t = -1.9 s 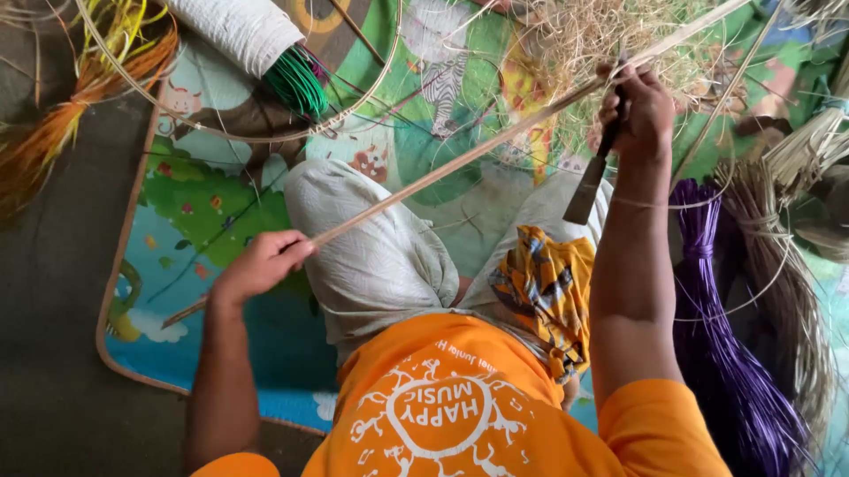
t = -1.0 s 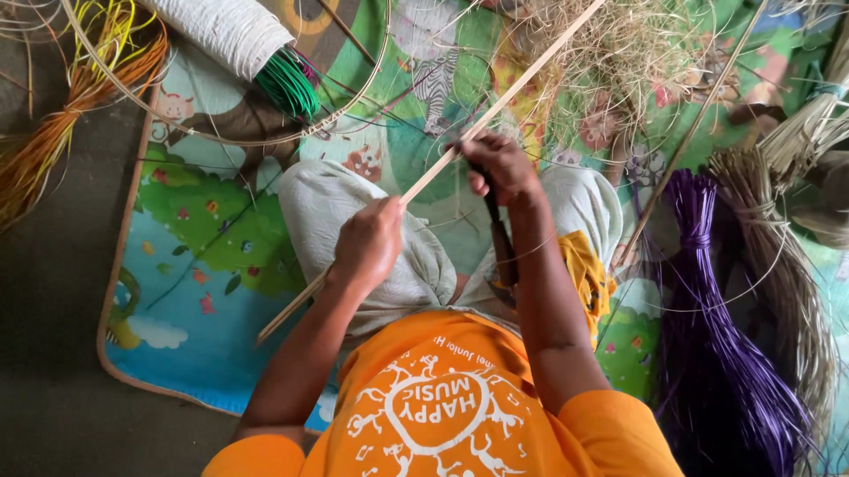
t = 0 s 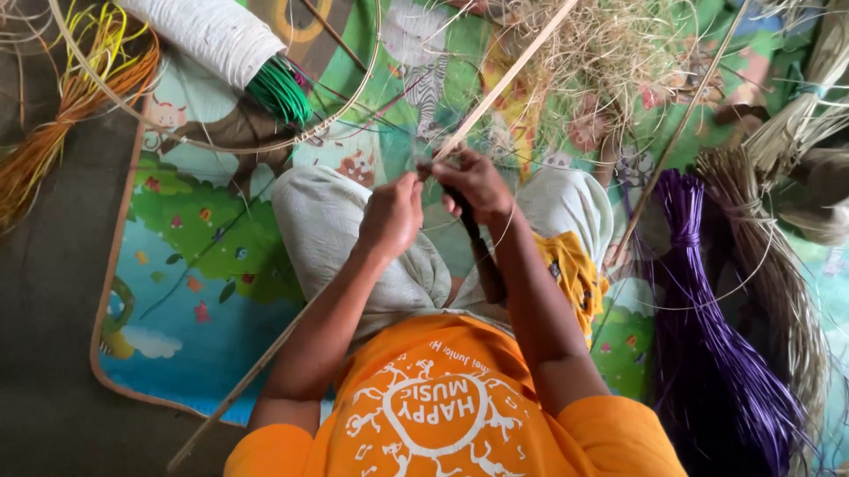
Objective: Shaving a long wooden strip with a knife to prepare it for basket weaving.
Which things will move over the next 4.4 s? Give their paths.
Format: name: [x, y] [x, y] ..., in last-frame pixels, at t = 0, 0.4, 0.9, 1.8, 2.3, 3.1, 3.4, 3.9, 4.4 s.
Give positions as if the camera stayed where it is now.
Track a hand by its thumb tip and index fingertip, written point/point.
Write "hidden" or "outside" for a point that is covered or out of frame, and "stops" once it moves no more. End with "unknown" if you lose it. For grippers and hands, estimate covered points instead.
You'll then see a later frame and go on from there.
long thin wooden strip: [405, 201] [401, 225] [361, 261] [315, 160] [360, 142] [464, 128] [497, 132] [512, 116] [495, 128]
dark long-handled knife: [472, 232] [532, 188] [634, 146] [804, 83] [676, 64] [476, 206] [575, 155] [601, 132] [573, 148]
left hand: [419, 187]/[417, 187] [386, 245]/[394, 237] [280, 321]/[285, 314] [277, 252]/[276, 243] [320, 222]/[321, 219] [415, 186]/[420, 173] [348, 227]/[357, 247] [332, 231]/[325, 249] [347, 251]/[350, 265]
right hand: [433, 170]/[436, 160] [513, 114]/[515, 116] [649, 55]/[635, 57] [650, 67]/[695, 76] [636, 48]/[661, 72] [455, 138]/[462, 108] [587, 69]/[593, 51] [620, 53]/[640, 29] [584, 65]/[587, 35]

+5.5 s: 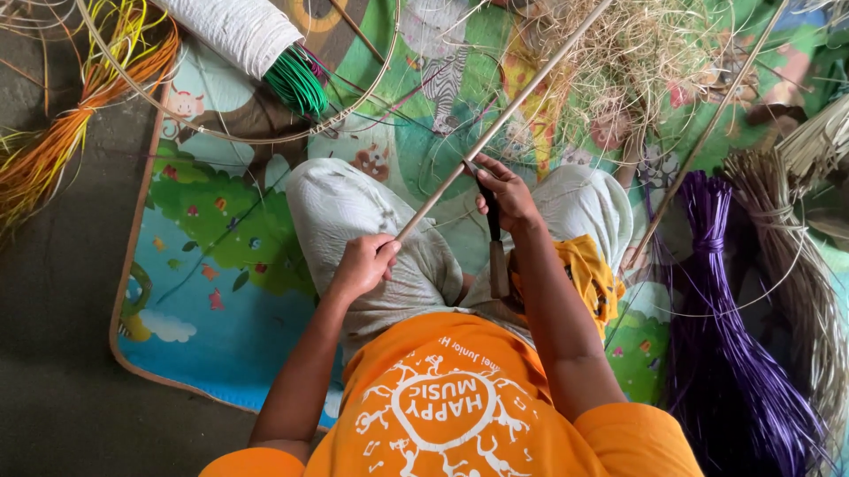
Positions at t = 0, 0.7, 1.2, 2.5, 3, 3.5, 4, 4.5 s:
long thin wooden strip: [488, 136] [489, 138] [492, 138] [514, 127] [501, 136] [482, 170] [486, 142] [491, 163]
dark long-handled knife: [494, 225] [493, 228] [494, 226] [478, 266] [494, 249] [563, 187] [520, 218] [521, 235]
left hand: [394, 244]/[400, 247] [395, 246]/[402, 247] [398, 244]/[408, 252] [434, 227]/[434, 225] [410, 246]/[413, 244] [343, 315]/[348, 314] [416, 225]/[419, 216] [417, 235]/[425, 229]
right hand: [478, 173]/[476, 156] [476, 173]/[474, 158] [475, 165]/[473, 146] [442, 220]/[438, 199] [454, 199]/[450, 179] [540, 113]/[535, 95] [488, 150]/[492, 120] [483, 180]/[480, 157]

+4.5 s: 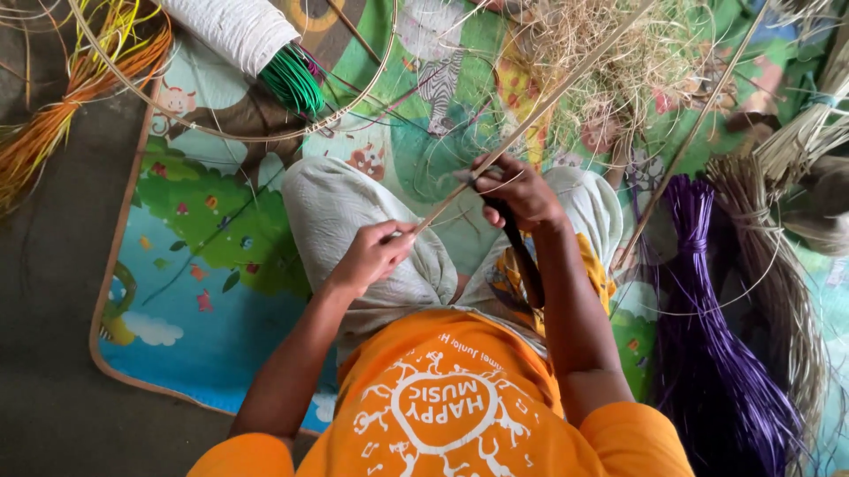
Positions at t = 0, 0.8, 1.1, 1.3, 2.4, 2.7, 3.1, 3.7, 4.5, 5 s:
long thin wooden strip: [484, 166] [448, 194] [458, 166] [462, 162] [405, 257] [384, 211] [416, 151] [465, 170] [454, 199] [433, 220]
dark long-handled knife: [513, 236] [546, 184] [505, 220] [485, 243] [611, 166] [670, 154] [619, 184] [500, 224] [514, 239] [586, 198]
left hand: [411, 237]/[419, 231] [338, 317]/[347, 307] [408, 224]/[417, 216] [434, 201]/[440, 192] [313, 337]/[330, 323] [295, 300]/[315, 289] [348, 231]/[350, 254] [423, 208]/[439, 201] [420, 232]/[421, 232] [350, 282]/[354, 280]
right hand: [476, 182]/[474, 160] [523, 114]/[521, 96] [473, 158]/[471, 136] [450, 190]/[447, 167] [614, 84]/[601, 72] [695, 63]/[696, 53] [634, 118]/[632, 116] [480, 160]/[482, 149] [484, 181]/[485, 161] [565, 122]/[568, 100]

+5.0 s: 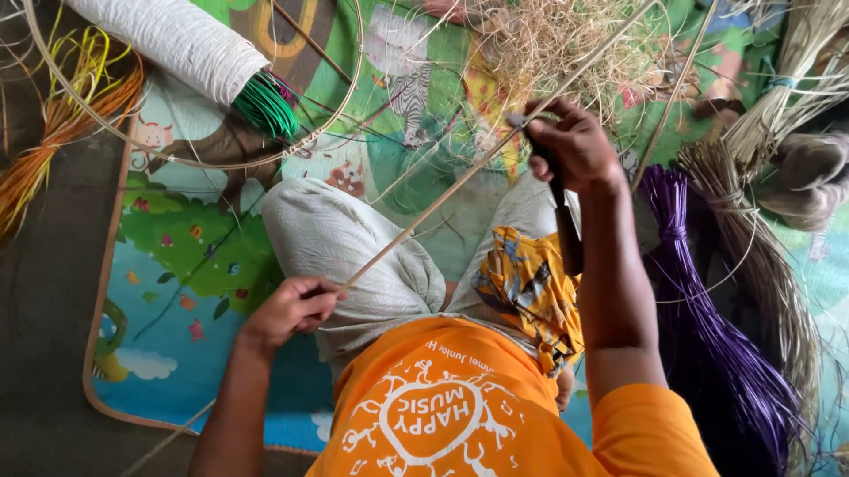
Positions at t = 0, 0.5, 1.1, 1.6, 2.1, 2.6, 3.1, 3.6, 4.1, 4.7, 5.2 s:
long thin wooden strip: [411, 231] [268, 323] [428, 178] [430, 180] [427, 192] [406, 226] [422, 190] [408, 231] [391, 249] [294, 212] [424, 184]
dark long-handled knife: [558, 196] [695, 141] [491, 204] [484, 226] [493, 222] [555, 173] [474, 242] [526, 205] [593, 160] [608, 167] [485, 209]
left hand: [337, 298]/[340, 297] [236, 349]/[249, 352] [397, 212]/[401, 215] [385, 221]/[386, 240] [385, 235]/[377, 264] [293, 333]/[298, 350] [415, 202]/[417, 221] [384, 264]/[396, 254] [286, 341]/[303, 322] [274, 249]/[286, 236] [375, 227]/[380, 242]
right hand: [530, 124]/[531, 103] [727, 26]/[727, 23] [460, 137]/[460, 129] [446, 169]/[448, 154] [464, 159]/[457, 142] [543, 97]/[527, 88] [436, 185]/[433, 160] [507, 138]/[504, 129] [592, 77]/[580, 68] [581, 112]/[581, 111] [471, 134]/[469, 134]

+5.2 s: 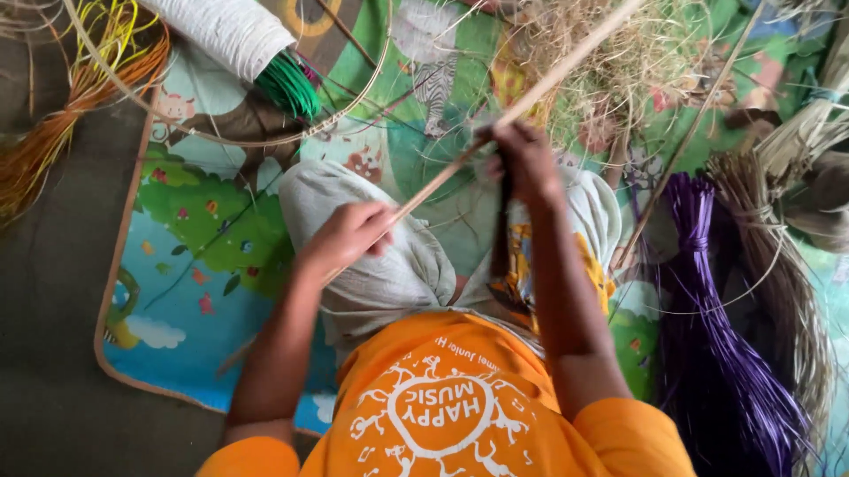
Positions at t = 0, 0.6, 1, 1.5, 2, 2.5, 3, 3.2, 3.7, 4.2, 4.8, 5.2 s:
long thin wooden strip: [444, 175] [511, 178] [499, 161] [476, 144] [439, 135] [460, 170] [491, 165] [511, 152] [569, 161] [513, 153] [491, 140] [486, 162]
dark long-handled knife: [504, 205] [529, 225] [502, 231] [619, 188] [558, 191] [495, 220] [531, 192] [545, 185] [610, 182] [541, 188] [497, 247] [535, 213]
left hand: [391, 215]/[395, 231] [428, 173]/[430, 139] [414, 227]/[422, 227] [407, 238]/[414, 222] [407, 199]/[414, 192] [471, 167]/[472, 154] [416, 238]/[413, 254] [383, 258]/[373, 282] [339, 193]/[325, 197] [426, 228]/[440, 242] [438, 215]/[445, 216] [413, 253]/[426, 246]
right hand: [496, 127]/[494, 127] [521, 163]/[520, 155] [494, 176]/[491, 170] [605, 112]/[603, 93] [524, 134]/[527, 104] [488, 154]/[481, 145] [535, 123]/[539, 109] [557, 114]/[559, 99] [645, 105]/[643, 95] [546, 120]/[546, 102] [461, 198]/[458, 172] [511, 141]/[512, 124]

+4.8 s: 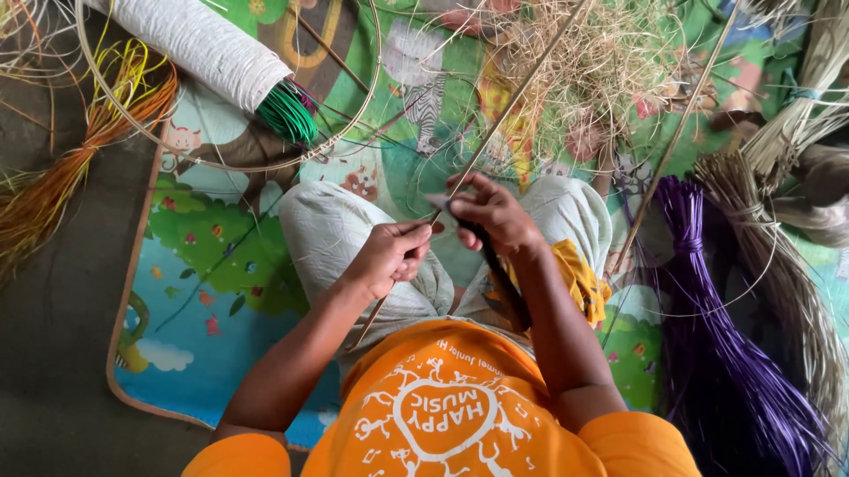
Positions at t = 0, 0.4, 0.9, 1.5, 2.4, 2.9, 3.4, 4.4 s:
long thin wooden strip: [478, 152] [474, 173] [417, 176] [418, 193] [433, 207] [429, 196] [434, 198] [382, 186]
dark long-handled knife: [490, 254] [524, 220] [479, 209] [501, 178] [513, 196] [501, 209] [499, 215] [511, 191]
left hand: [431, 226]/[438, 227] [408, 264]/[421, 257] [354, 309]/[369, 301] [342, 323]/[368, 325] [389, 274]/[399, 253] [375, 263]/[394, 238] [402, 244]/[412, 224] [348, 251]/[364, 246]
right hand: [452, 209]/[449, 184] [497, 153]/[497, 137] [443, 150]/[441, 131] [474, 106]/[470, 96] [489, 130]/[489, 115] [474, 132]/[477, 122] [470, 151]/[470, 131] [483, 117]/[482, 114]

